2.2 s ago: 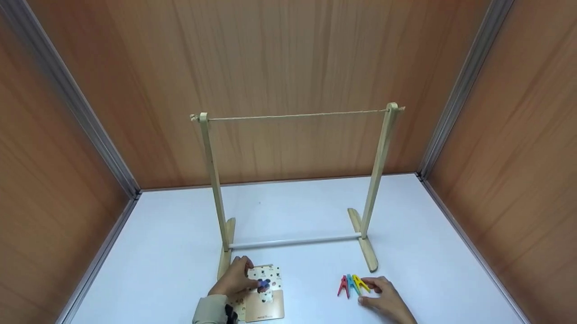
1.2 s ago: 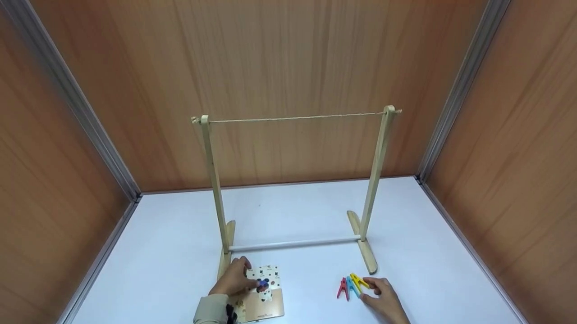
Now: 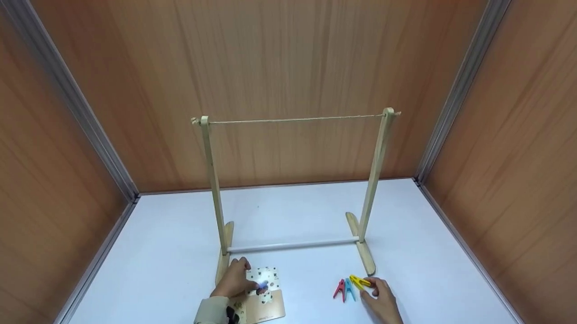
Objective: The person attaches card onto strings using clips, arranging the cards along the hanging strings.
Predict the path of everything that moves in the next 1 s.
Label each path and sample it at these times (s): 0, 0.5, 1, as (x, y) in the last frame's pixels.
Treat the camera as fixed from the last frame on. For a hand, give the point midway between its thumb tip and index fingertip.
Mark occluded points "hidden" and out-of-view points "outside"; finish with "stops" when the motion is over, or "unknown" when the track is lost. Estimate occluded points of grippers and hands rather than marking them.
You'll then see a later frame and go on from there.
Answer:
left hand: (252, 278) (252, 274) (252, 265)

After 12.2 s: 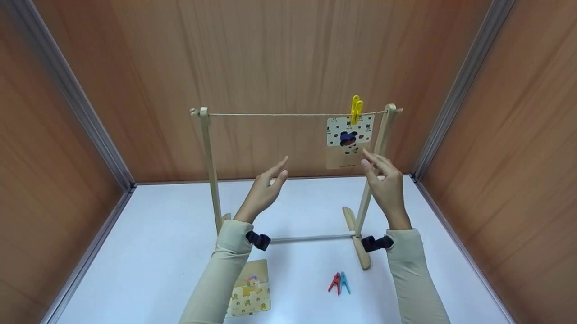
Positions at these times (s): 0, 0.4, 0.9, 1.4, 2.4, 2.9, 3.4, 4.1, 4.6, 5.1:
left hand: (283, 164) (270, 189) (258, 211) (246, 234) (240, 259) (240, 267) stops
right hand: (360, 157) (359, 184) (357, 210) (353, 237) (345, 276) (340, 284) (337, 284) (336, 283) (339, 284) (341, 285)

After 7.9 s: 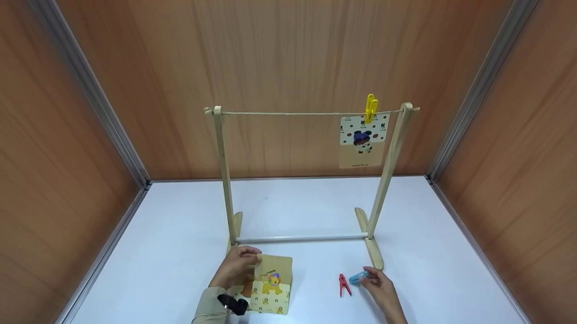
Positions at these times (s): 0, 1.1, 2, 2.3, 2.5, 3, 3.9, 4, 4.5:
yellow lion card: (271, 283) (283, 267) (289, 242) (291, 233) (293, 227) (299, 214) (306, 193) (307, 190) (307, 178)
blue clothespin: (359, 277) (356, 263) (351, 243) (348, 234) (349, 227) (349, 207) (343, 178) (342, 175) (341, 160)
left hand: (256, 257) (264, 246) (268, 224) (269, 216) (272, 209) (278, 195) (283, 173) (283, 170) (283, 158)
right hand: (358, 272) (355, 257) (349, 236) (347, 227) (347, 220) (348, 201) (343, 172) (342, 170) (342, 154)

